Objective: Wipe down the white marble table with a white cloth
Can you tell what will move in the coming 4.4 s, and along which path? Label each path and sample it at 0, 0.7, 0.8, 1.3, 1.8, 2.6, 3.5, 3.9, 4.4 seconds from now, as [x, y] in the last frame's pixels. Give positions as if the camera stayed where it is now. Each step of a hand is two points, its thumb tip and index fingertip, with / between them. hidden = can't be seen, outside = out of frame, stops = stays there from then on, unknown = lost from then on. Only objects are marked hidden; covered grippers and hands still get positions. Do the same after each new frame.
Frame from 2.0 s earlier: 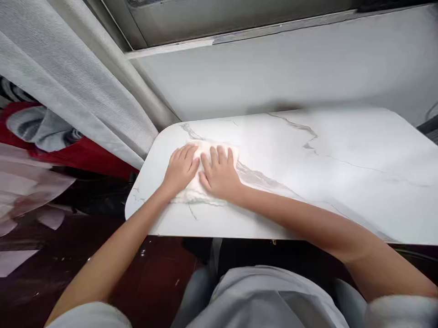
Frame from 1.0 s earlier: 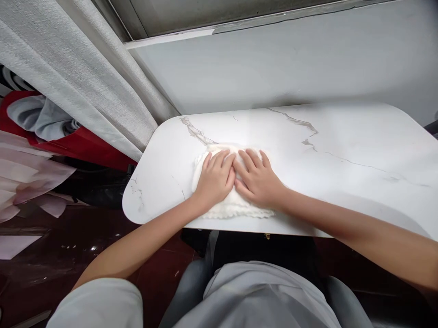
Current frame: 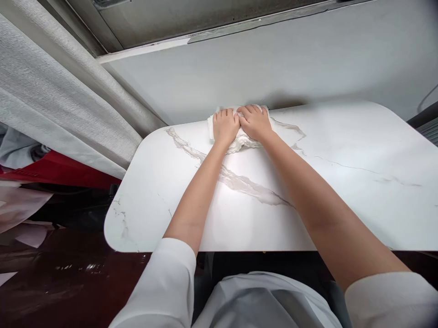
white cloth with scalloped edge: [238, 130] [248, 156] [253, 164] [265, 220] [299, 221] [262, 135] [288, 127] [296, 135] [322, 189]
left hand: [234, 114]/[234, 113] [248, 139]/[247, 132] [250, 148]/[246, 139] [264, 203]/[258, 180] [306, 206]/[293, 178] [260, 121]/[260, 116] [287, 109]/[281, 106] [297, 120]/[289, 114] [332, 176]/[314, 154]
right hand: [242, 115]/[236, 113] [256, 142]/[249, 133] [258, 152]/[250, 141] [271, 212]/[259, 184] [312, 212]/[299, 181] [268, 123]/[262, 116] [295, 110]/[284, 105] [305, 121]/[293, 114] [338, 175]/[318, 154]

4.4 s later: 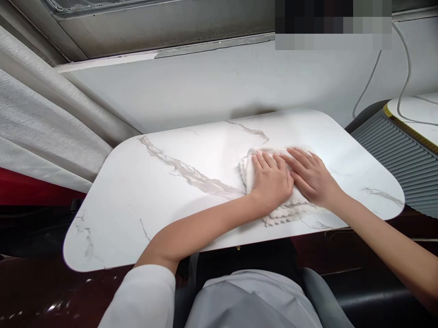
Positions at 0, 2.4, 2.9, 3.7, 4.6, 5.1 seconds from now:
white cloth with scalloped edge: [283, 185] [294, 129] [304, 127] [348, 161] [373, 198] [346, 163]
left hand: [288, 173]/[275, 155] [293, 114]/[286, 111] [305, 112]/[299, 111] [356, 148]/[342, 136] [386, 186]/[372, 165] [352, 146]/[342, 135]
right hand: [292, 172]/[277, 155] [292, 112]/[285, 105] [307, 111]/[298, 102] [355, 146]/[347, 135] [387, 184]/[378, 161] [352, 144]/[347, 133]

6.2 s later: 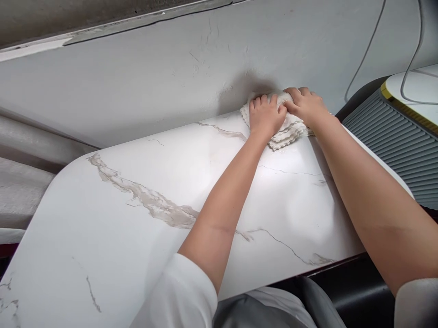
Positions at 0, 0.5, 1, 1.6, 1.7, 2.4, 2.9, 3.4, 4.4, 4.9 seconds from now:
white cloth with scalloped edge: [279, 120] [280, 139] [313, 192] [301, 239] [293, 243] [254, 165] [243, 138] [235, 133] [233, 169] [252, 221]
left hand: [286, 104]/[276, 98] [282, 126]/[272, 116] [320, 181]/[302, 157] [305, 231]/[289, 194] [293, 230]/[282, 196] [255, 150]/[250, 134] [242, 125]/[240, 115] [231, 118]/[230, 111] [231, 156]/[224, 140] [254, 212]/[242, 182]
right hand: [284, 101]/[287, 93] [284, 122]/[281, 108] [321, 172]/[313, 151] [306, 217]/[300, 185] [296, 219]/[290, 186] [259, 144]/[258, 130] [247, 121]/[248, 111] [237, 116]/[239, 106] [235, 151]/[234, 133] [256, 202]/[256, 173]

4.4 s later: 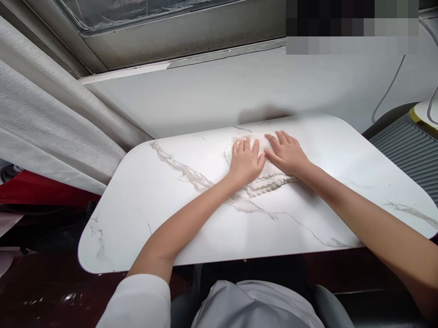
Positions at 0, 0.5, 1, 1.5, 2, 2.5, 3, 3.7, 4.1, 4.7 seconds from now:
white cloth with scalloped edge: [261, 166] [276, 207] [260, 236] [250, 217] [241, 169] [234, 148] [228, 142] [214, 143] [215, 156] [208, 220]
left hand: [263, 154]/[256, 141] [280, 197]/[272, 173] [262, 230]/[258, 201] [247, 204]/[244, 184] [238, 156]/[238, 148] [229, 134]/[230, 131] [225, 128]/[225, 126] [211, 132]/[212, 127] [212, 144]/[214, 139] [207, 205]/[213, 188]
right hand: [266, 150]/[265, 137] [283, 190]/[283, 169] [266, 216]/[262, 190] [255, 196]/[251, 176] [244, 154]/[244, 144] [236, 134]/[239, 126] [231, 129]/[234, 122] [218, 132]/[222, 125] [220, 145]/[223, 135] [213, 217]/[215, 189]

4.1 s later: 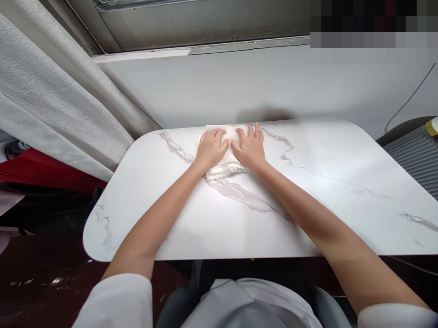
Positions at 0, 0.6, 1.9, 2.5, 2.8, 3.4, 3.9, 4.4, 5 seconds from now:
white cloth with scalloped edge: [227, 152] [221, 216] [187, 171] [183, 149] [181, 144] [154, 144] [147, 154] [128, 199] [110, 242]
left hand: [226, 140]/[228, 134] [222, 201]/[227, 184] [183, 152]/[188, 145] [178, 135]/[182, 130] [176, 129]/[181, 125] [151, 130]/[156, 126] [143, 139]/[148, 134] [127, 182]/[133, 170] [112, 221]/[120, 195]
right hand: [234, 141]/[237, 132] [227, 214]/[229, 186] [189, 157]/[190, 147] [188, 139]/[188, 131] [183, 132]/[186, 126] [153, 141]/[161, 127] [143, 156]/[151, 136] [122, 208]/[135, 176] [98, 253]/[113, 214]

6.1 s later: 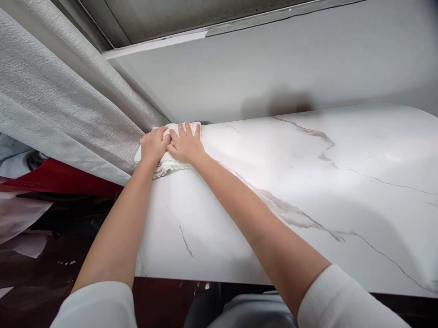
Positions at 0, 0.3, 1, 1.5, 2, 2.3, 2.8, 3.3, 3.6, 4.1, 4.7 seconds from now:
white cloth with scalloped edge: [168, 150] [182, 143] [195, 153] [189, 191] [189, 248] [206, 256] [233, 247] [227, 169] [228, 145] [247, 132] [267, 141]
left hand: [167, 134]/[168, 129] [178, 128]/[181, 123] [194, 137]/[195, 130] [178, 174]/[172, 163] [178, 223]/[168, 202] [196, 233]/[183, 211] [230, 223]/[227, 195] [225, 152]/[224, 143] [225, 130]/[225, 123] [244, 116]/[242, 113] [263, 127]/[260, 118]
right hand: [171, 144]/[172, 132] [182, 136]/[183, 125] [197, 147]/[198, 134] [193, 190]/[192, 167] [193, 251]/[193, 214] [214, 263]/[208, 223] [239, 245]/[232, 209] [232, 164]/[228, 146] [233, 139]/[229, 127] [253, 122]/[248, 113] [273, 134]/[268, 123]

